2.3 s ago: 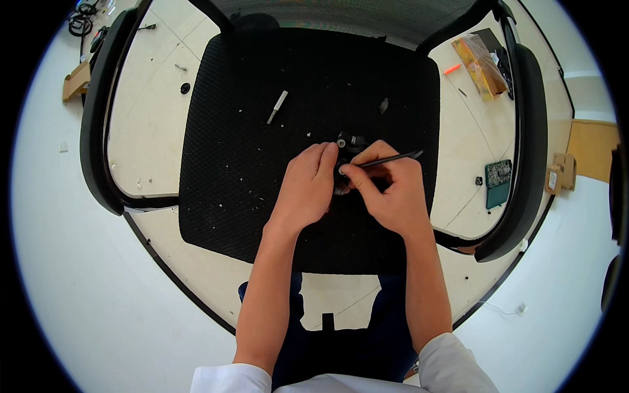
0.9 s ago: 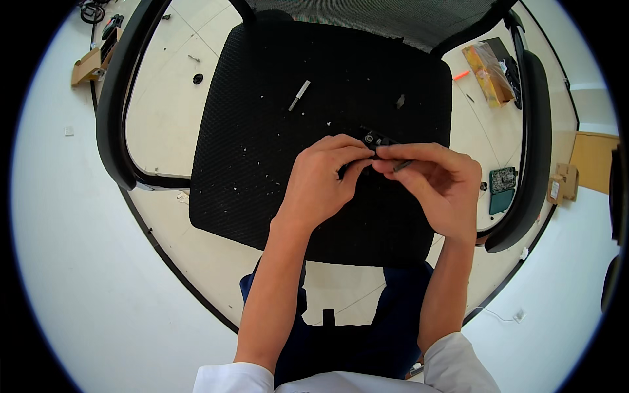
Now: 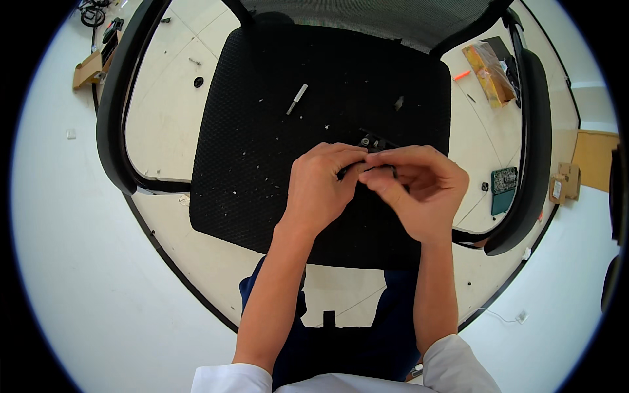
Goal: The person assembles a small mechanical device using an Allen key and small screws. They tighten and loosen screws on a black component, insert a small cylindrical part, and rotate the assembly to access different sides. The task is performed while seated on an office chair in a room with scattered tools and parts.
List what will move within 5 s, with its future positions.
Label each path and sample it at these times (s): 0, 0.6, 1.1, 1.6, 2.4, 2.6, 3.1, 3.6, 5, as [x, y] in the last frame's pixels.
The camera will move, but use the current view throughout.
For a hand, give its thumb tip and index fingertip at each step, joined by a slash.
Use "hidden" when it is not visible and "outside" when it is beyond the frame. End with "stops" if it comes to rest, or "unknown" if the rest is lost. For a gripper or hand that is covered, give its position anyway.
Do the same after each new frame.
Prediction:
black brake caliper: [368, 150] [366, 153] [369, 152] [371, 150] [372, 150] [372, 152] [371, 153] [371, 151] [368, 164]
black Allen key: [385, 169] [383, 160] [390, 157] [389, 156] [395, 150] [401, 153] [395, 147] [405, 155] [397, 168]
right hand: [379, 172]/[384, 144] [391, 159]/[388, 142] [382, 170]/[391, 147] [387, 172]/[397, 142] [402, 162]/[403, 138] [400, 161]/[402, 139] [388, 168]/[392, 144] [397, 157]/[397, 145] [396, 186]/[389, 156]

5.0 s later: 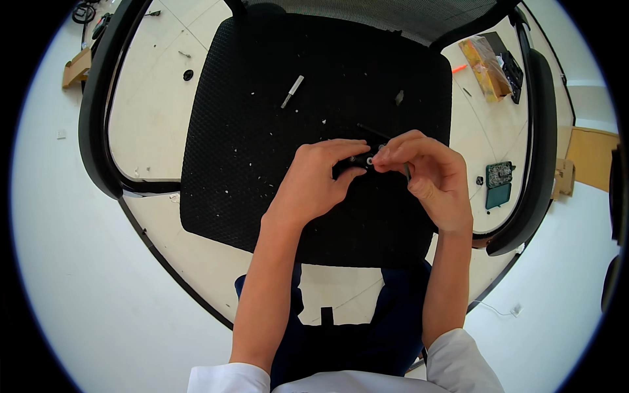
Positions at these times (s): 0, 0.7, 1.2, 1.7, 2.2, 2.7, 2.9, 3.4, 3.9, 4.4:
black brake caliper: [368, 160] [369, 160] [374, 166] [316, 118] [352, 205] hidden hidden hidden hidden hidden
black Allen key: [405, 169] [393, 174] [411, 152] [383, 177] [369, 165] hidden hidden hidden hidden hidden
left hand: [358, 171]/[366, 147] [359, 170]/[365, 148] [359, 176]/[363, 153] [302, 119]/[302, 108] [333, 217]/[333, 174] unknown
right hand: [400, 186]/[394, 154] [378, 187]/[393, 164] [473, 147]/[458, 142] [378, 149]/[375, 139] [374, 209]/[372, 187] unknown

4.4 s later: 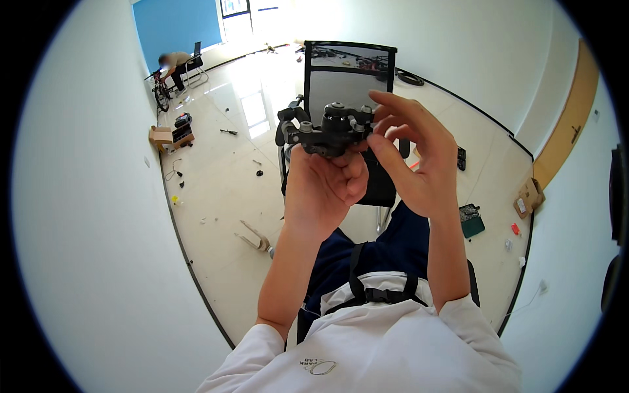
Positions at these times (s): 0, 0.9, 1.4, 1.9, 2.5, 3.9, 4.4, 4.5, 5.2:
black brake caliper: [329, 131] [326, 130] [312, 128] [387, 190] [428, 112] [346, 181] [358, 158] [345, 85] [304, 104]
left hand: [298, 131]/[362, 138] [303, 141]/[349, 134] [301, 135]/[328, 128] [375, 184]/[376, 163] [366, 181]/[364, 170] [327, 180]/[330, 184] [334, 215]/[333, 219] [332, 215]/[332, 219] [257, 224]/[267, 229]
right hand: [375, 139]/[374, 98] [372, 161]/[380, 155] [366, 164]/[373, 137] [389, 185]/[378, 184] [456, 128]/[420, 126] [349, 165]/[345, 172] [361, 141]/[355, 147] [376, 93]/[356, 94] [307, 96]/[307, 96]

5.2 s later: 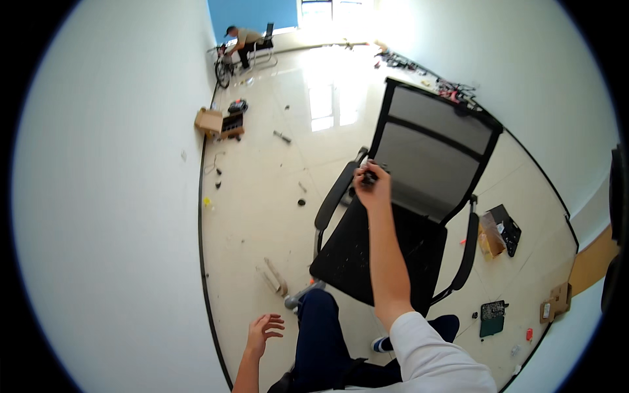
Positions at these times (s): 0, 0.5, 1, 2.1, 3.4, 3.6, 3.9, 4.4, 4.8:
black brake caliper: [370, 176] [410, 268] [411, 278] [386, 304] [399, 242] [409, 227] [423, 204] [389, 282] [369, 253]
left hand: [271, 312]/[282, 314] [308, 309]/[314, 311] [384, 284]/[382, 268] [372, 310]/[371, 308] [345, 316]/[344, 314] [345, 318]/[344, 316] [345, 317]/[344, 314] [351, 321]/[351, 317] [351, 323]/[351, 320]
right hand: [377, 165]/[377, 164] [411, 265]/[409, 259] [415, 275]/[411, 270] [387, 297]/[384, 297] [427, 235]/[406, 233] [477, 203]/[442, 177] [441, 201]/[429, 196] [393, 269]/[392, 272] [414, 261]/[418, 255]

